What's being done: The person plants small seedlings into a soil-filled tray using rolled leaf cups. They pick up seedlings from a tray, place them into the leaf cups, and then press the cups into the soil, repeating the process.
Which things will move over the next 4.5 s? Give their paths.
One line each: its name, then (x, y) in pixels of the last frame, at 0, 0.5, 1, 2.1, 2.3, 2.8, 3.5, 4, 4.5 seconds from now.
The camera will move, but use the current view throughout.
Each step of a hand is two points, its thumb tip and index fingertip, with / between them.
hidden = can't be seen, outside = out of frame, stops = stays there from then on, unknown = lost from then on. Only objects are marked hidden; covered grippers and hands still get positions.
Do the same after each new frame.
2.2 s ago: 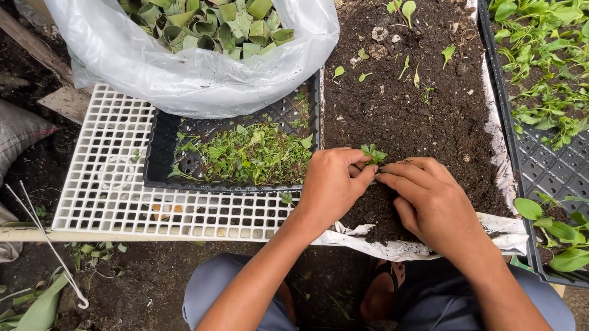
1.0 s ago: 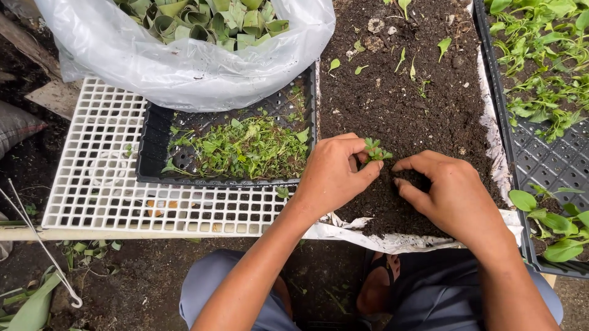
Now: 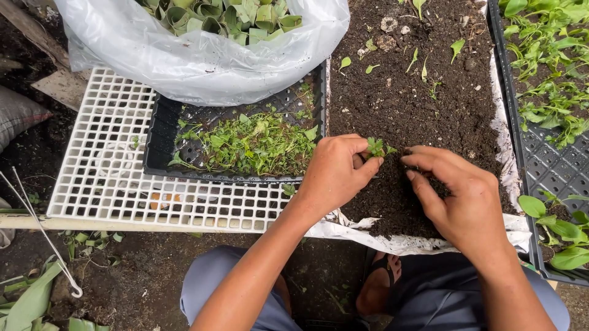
left hand: (379, 160)/(363, 173) (378, 158)/(366, 169) (379, 162)/(375, 168) (375, 157)/(365, 170) (374, 156)/(364, 169) (373, 157)/(363, 170) (370, 159)/(361, 174) (376, 182)/(364, 150) (377, 179)/(377, 146)
right hand: (411, 175)/(404, 162) (399, 186)/(381, 169) (413, 184)/(408, 156) (398, 171)/(396, 155) (394, 178)/(378, 164) (395, 186)/(379, 168) (396, 188)/(378, 165) (406, 190)/(389, 167) (413, 182)/(402, 165)

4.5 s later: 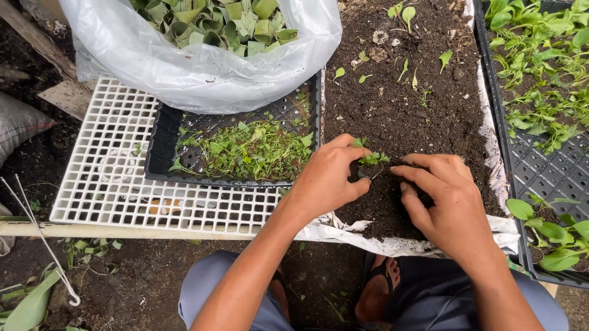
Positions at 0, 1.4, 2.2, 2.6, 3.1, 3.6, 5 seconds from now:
seedling in a rolled leaf cup: (371, 164) (380, 169) (377, 170) (378, 171) (380, 169) (380, 173) (483, 175)
left hand: (370, 182)/(370, 151) (383, 193)/(386, 163) (380, 192)/(387, 166) (381, 194)/(383, 162) (381, 190)/(382, 159) (381, 191)/(385, 161) (374, 210)/(381, 154)
right hand: (404, 185)/(393, 169) (411, 181)/(409, 161) (411, 183)/(383, 175) (411, 182)/(388, 171) (407, 187)/(383, 175) (408, 185)/(383, 179) (475, 199)/(476, 166)

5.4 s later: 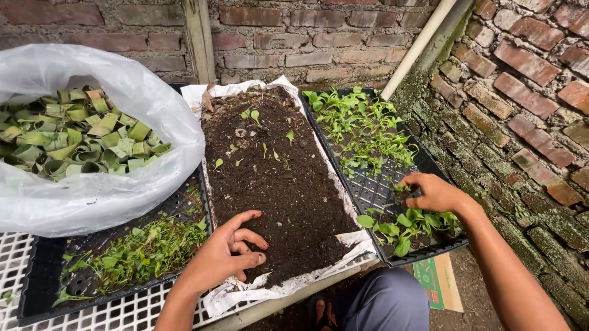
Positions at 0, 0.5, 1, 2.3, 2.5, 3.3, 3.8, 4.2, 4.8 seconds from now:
seedling in a rolled leaf cup: (402, 192) (397, 207) hidden hidden hidden hidden hidden hidden hidden
rolled leaf cup: hidden hidden hidden hidden hidden hidden (72, 157) (199, 186) (270, 229)
left hand: (265, 258)/(261, 210) (267, 260)/(262, 212) (272, 233)/(275, 201) (268, 227)/(266, 209) (265, 228)/(269, 210) (31, 145)/(43, 146) (85, 154)/(42, 164) (195, 188)/(197, 181) (174, 211)/(173, 189)
right hand: (407, 204)/(398, 188) (405, 211)/(391, 202) (337, 187)/(326, 176) (279, 221)/(275, 212) (280, 220)/(281, 214) (287, 230)/(280, 202) (285, 234)/(276, 213) (273, 236)/(266, 211) (270, 242)/(263, 220)

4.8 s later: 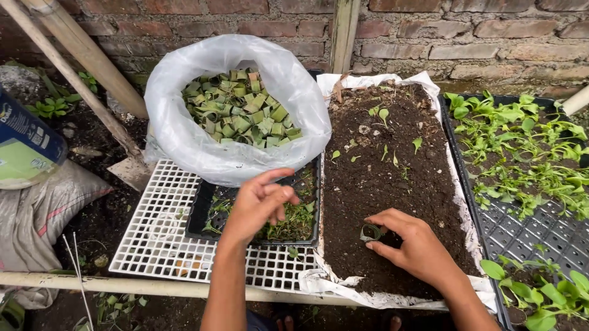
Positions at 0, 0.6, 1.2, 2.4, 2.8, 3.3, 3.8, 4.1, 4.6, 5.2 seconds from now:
left hand: (293, 191)/(296, 172) (276, 210)/(276, 206) (228, 193)/(232, 195) (232, 201)/(228, 189) (258, 204)/(255, 203) (271, 213)/(277, 205) (276, 203)/(274, 190) (236, 202)/(241, 189) (279, 234)/(292, 223) (253, 180)/(256, 171)

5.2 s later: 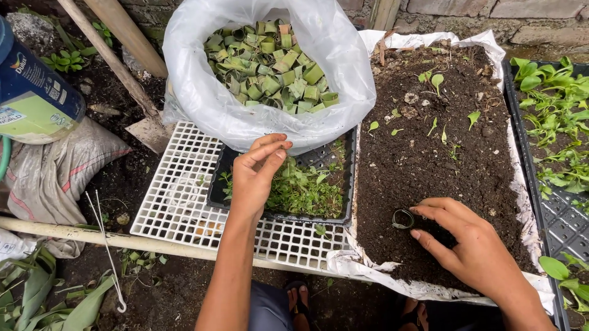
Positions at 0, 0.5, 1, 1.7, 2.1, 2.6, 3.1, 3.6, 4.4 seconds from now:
small green seedling: (283, 167) (343, 182) (385, 171) (357, 201) (354, 199) (412, 195) (363, 205) (347, 175) (403, 193)
left hand: (286, 153)/(289, 142) (344, 193)/(343, 158) (292, 175)/(290, 156) (376, 213)/(380, 189) (374, 205)/(378, 200) (362, 198)/(357, 185) (374, 211)/(378, 195) (365, 184)/(367, 178) (411, 208)/(410, 203)
right hand: (416, 236)/(413, 213) (348, 194)/(338, 169) (404, 162)/(402, 146) (392, 215)/(397, 184) (391, 212)/(386, 197) (426, 189)/(422, 185) (394, 212)/(390, 211) (416, 194)/(406, 178) (394, 232)/(415, 207)

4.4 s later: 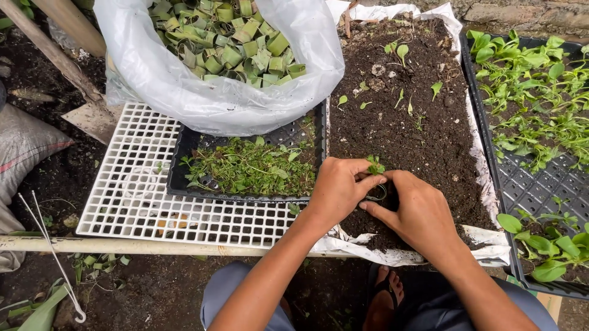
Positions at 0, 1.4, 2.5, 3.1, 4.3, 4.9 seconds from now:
right hand: (368, 206)/(386, 180) (441, 132)/(423, 144) (400, 198)/(390, 185) (399, 204)/(386, 187) (402, 237)/(394, 209) (391, 197)/(386, 181)

